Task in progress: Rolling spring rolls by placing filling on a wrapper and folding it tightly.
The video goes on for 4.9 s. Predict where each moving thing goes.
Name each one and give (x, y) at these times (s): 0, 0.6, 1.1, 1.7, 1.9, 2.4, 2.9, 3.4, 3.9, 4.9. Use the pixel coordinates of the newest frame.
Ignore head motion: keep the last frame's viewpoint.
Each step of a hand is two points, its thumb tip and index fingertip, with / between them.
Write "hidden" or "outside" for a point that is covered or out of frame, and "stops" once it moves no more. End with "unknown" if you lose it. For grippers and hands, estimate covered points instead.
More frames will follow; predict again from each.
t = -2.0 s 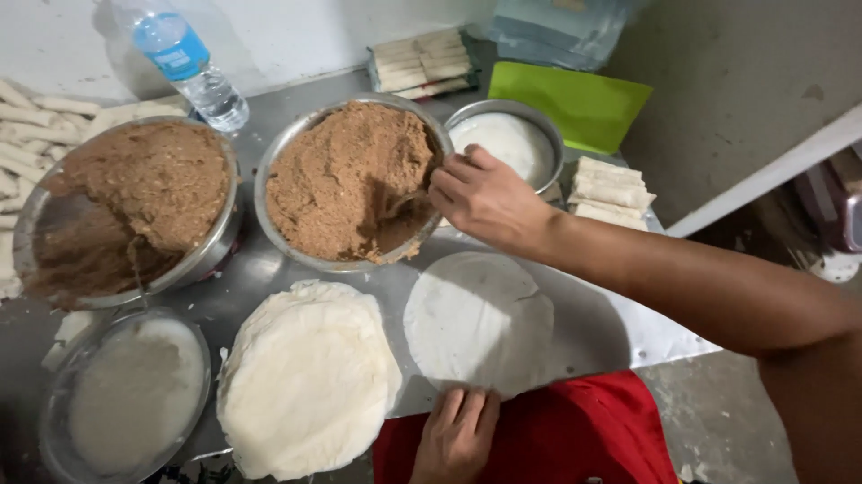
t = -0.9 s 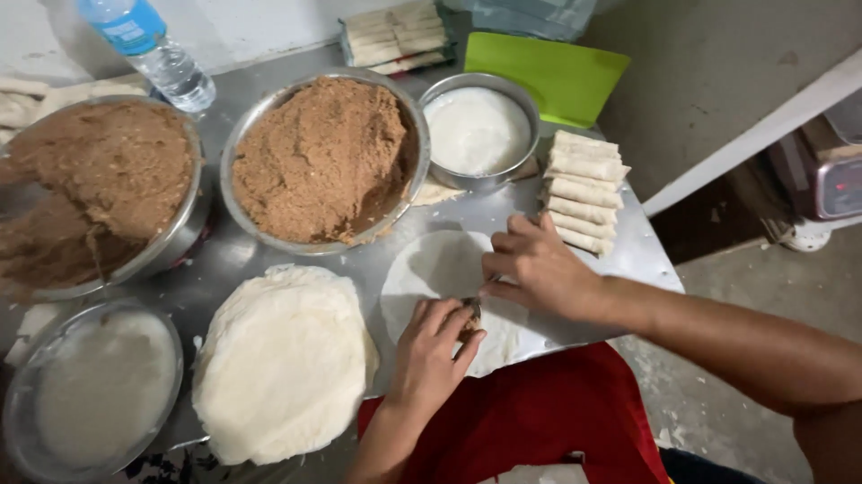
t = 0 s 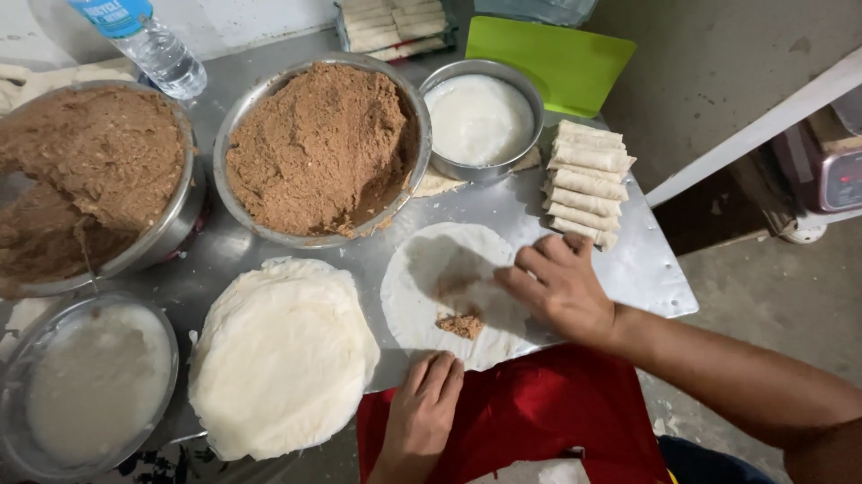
metal spoon: (474, 281) (412, 154) stops
thin white spring roll wrapper: (454, 296) (454, 296) (459, 272) (454, 281) (453, 280) (449, 273) (456, 261) (483, 321) (471, 308) (463, 294)
left hand: (449, 373)/(459, 362) (422, 379)/(435, 353) (406, 292)/(407, 279) (455, 337)/(460, 322) (455, 334)/(455, 327) (440, 313)/(436, 293) (419, 286)/(422, 281) (430, 371)/(426, 352) (470, 353)/(474, 334) (446, 319)/(454, 305)
right hand: (516, 278)/(498, 271) (485, 294)/(473, 293) (489, 263)/(482, 246) (478, 328)/(465, 313) (478, 326)/(464, 315) (474, 298)/(464, 290) (493, 254)/(485, 247) (541, 325)/(539, 289) (503, 357)/(487, 331) (482, 308)/(474, 298)

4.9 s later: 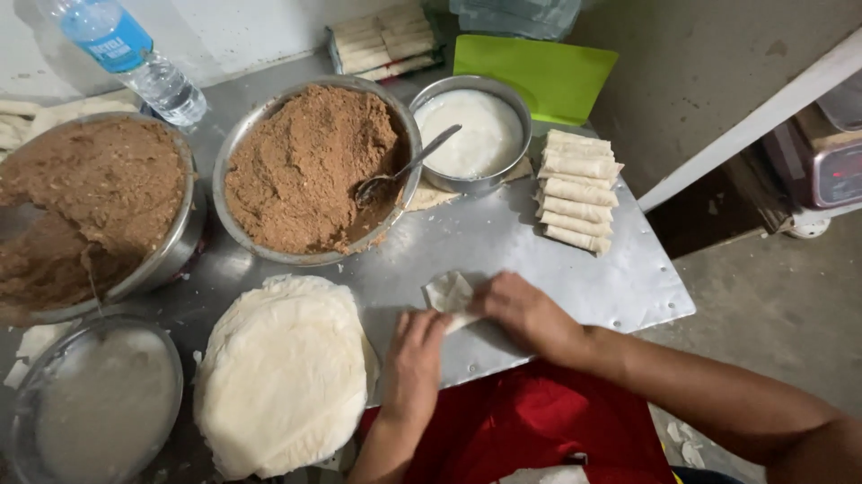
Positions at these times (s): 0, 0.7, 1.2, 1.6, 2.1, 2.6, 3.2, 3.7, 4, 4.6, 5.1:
thin white spring roll wrapper: (455, 304) (440, 286) (447, 300) (577, 162) (566, 177) stops
thin white spring roll wrapper: hidden hidden hidden hidden (475, 341) (471, 289) (451, 303) stops
left hand: (442, 329)/(449, 314) (426, 326)/(431, 281) (437, 313)/(432, 291) (347, 387)/(330, 375) (380, 356)/(400, 341) (423, 329)/(398, 298) (409, 352)/(375, 317) (417, 348)/(411, 332) (427, 343)/(423, 333) (432, 355)/(423, 337) (431, 358)/(429, 341)
right hand: (477, 316)/(468, 307) (454, 332)/(439, 271) (453, 309)/(464, 289) (575, 182)/(580, 166) (476, 304)/(459, 279) (551, 297)/(550, 267) (567, 216)/(567, 178) (457, 318)/(456, 324) (440, 375)/(450, 326) (444, 366)/(447, 364) (446, 349)/(437, 317)

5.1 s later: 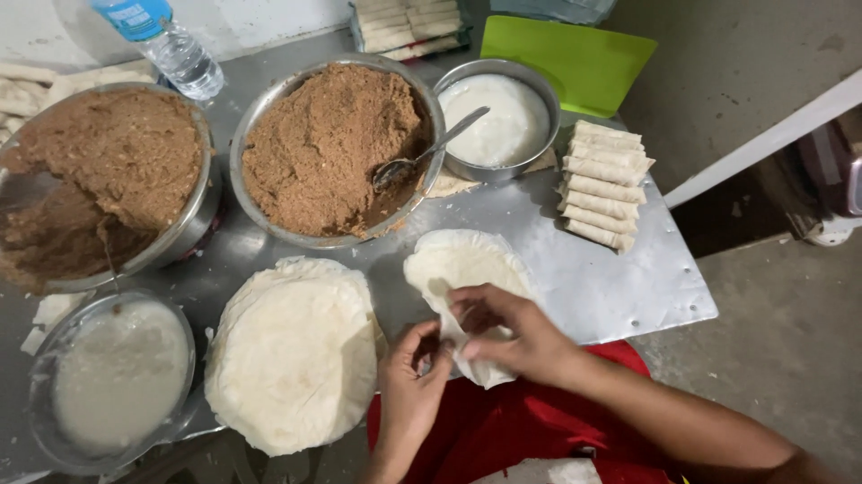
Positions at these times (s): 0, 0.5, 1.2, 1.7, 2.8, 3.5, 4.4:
thin white spring roll wrapper: (469, 296) (477, 319) (472, 340) (483, 351) (459, 324) (486, 301) (480, 259)
left hand: (448, 346)/(447, 329) (428, 326)/(427, 314) (438, 323)/(429, 308) (427, 332)/(430, 328) (420, 326)/(423, 308) (317, 334)/(303, 336) (417, 288)/(434, 264)
right hand: (466, 338)/(457, 305) (481, 309)/(471, 305) (469, 316)/(456, 310) (483, 292)/(477, 289) (478, 311)/(465, 308) (513, 257)/(512, 257) (544, 261)/(523, 251)

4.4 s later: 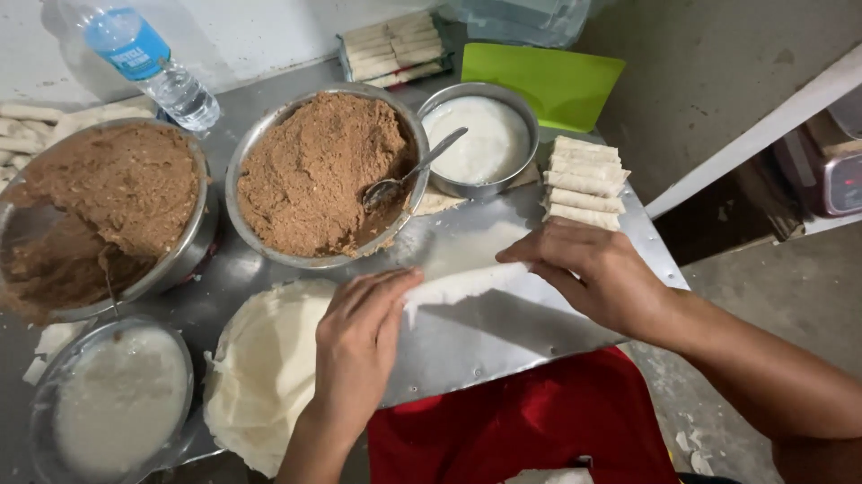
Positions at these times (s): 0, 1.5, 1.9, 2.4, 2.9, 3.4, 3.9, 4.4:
metal spoon: (411, 172) (411, 172) (392, 182) (386, 197) (474, 285) (489, 306) (476, 282) (426, 205)
thin white spring roll wrapper: (466, 272) (457, 299) stops
left hand: (404, 301)/(419, 278) (475, 406)/(468, 381) (345, 342)/(329, 322) (347, 343)/(330, 322) (476, 330)/(466, 307) (481, 343)/(439, 288) (445, 374)/(457, 353) (436, 329)/(444, 321)
right hand: (522, 271)/(503, 262) (427, 337)/(398, 327) (430, 158)/(414, 161) (410, 183)/(411, 185) (482, 276)/(488, 260) (509, 288)/(524, 274) (499, 273)/(505, 268) (483, 199)/(464, 198)

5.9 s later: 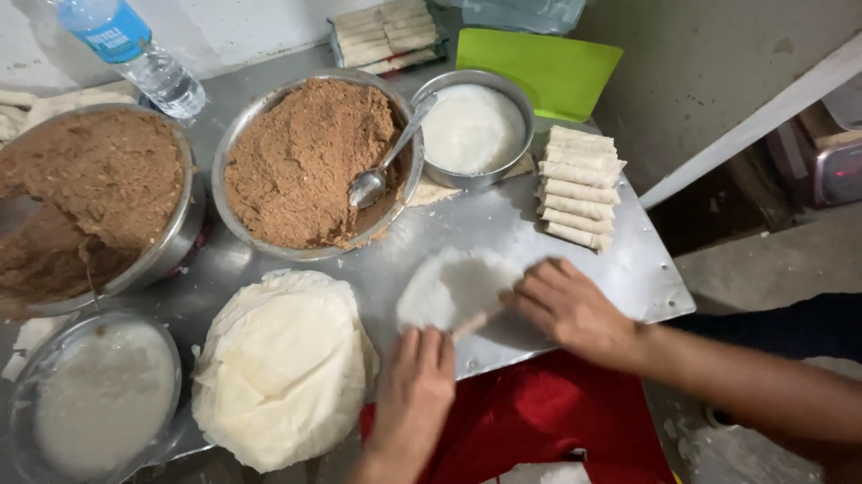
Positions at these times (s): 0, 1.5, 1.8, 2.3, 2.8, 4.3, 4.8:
thin white spring roll wrapper: (465, 302) (467, 299) (460, 288) (453, 276) (468, 308) (572, 255) (572, 255)
thin white spring roll wrapper: hidden hidden hidden hidden hidden (472, 334) (460, 347)
left hand: (439, 348)/(442, 335) (461, 328)/(466, 314) (461, 330)/(459, 302) (442, 304)/(441, 266) (467, 318)/(459, 298) (428, 330)/(428, 324) (427, 317)/(425, 316)
right hand: (517, 300)/(501, 290) (492, 322)/(480, 307) (483, 315)/(471, 290) (458, 311)/(445, 251) (478, 309)/(475, 289) (462, 305)/(455, 297) (459, 311)/(451, 299)

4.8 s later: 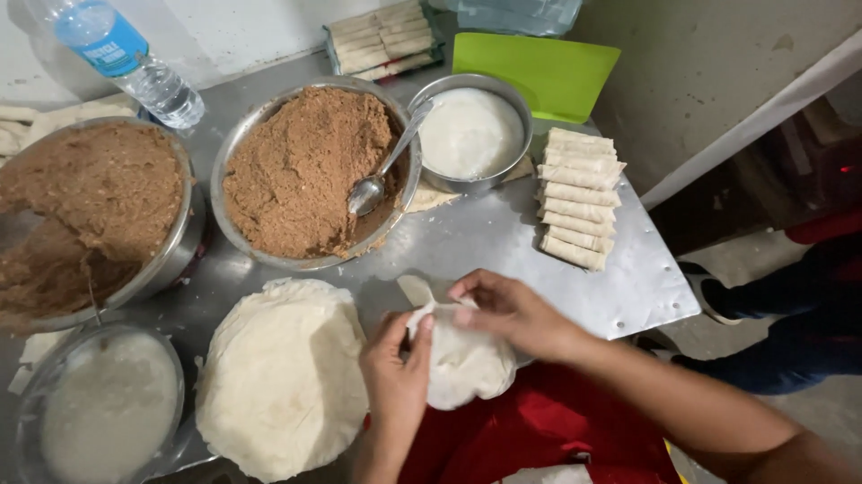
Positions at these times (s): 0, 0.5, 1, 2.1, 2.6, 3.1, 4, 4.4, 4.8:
thin white spring roll wrapper: (462, 350) (460, 346) (459, 353) (454, 343) (455, 326) (446, 335) (504, 339) (483, 328) (454, 309)
left hand: (428, 320)/(426, 318) (431, 334)/(426, 332) (430, 341)/(422, 331) (399, 345)/(402, 333) (417, 314)/(420, 309) (423, 322)/(414, 313) (355, 373)/(327, 333) (430, 310)/(430, 309) (444, 352)/(432, 330)
right hand: (460, 313)/(452, 301) (451, 307)/(458, 303) (451, 310)/(455, 306) (468, 286)/(466, 279) (481, 290)/(472, 281) (450, 308)/(441, 298) (508, 347)/(508, 351) (507, 288)/(517, 289) (488, 158)/(459, 151)

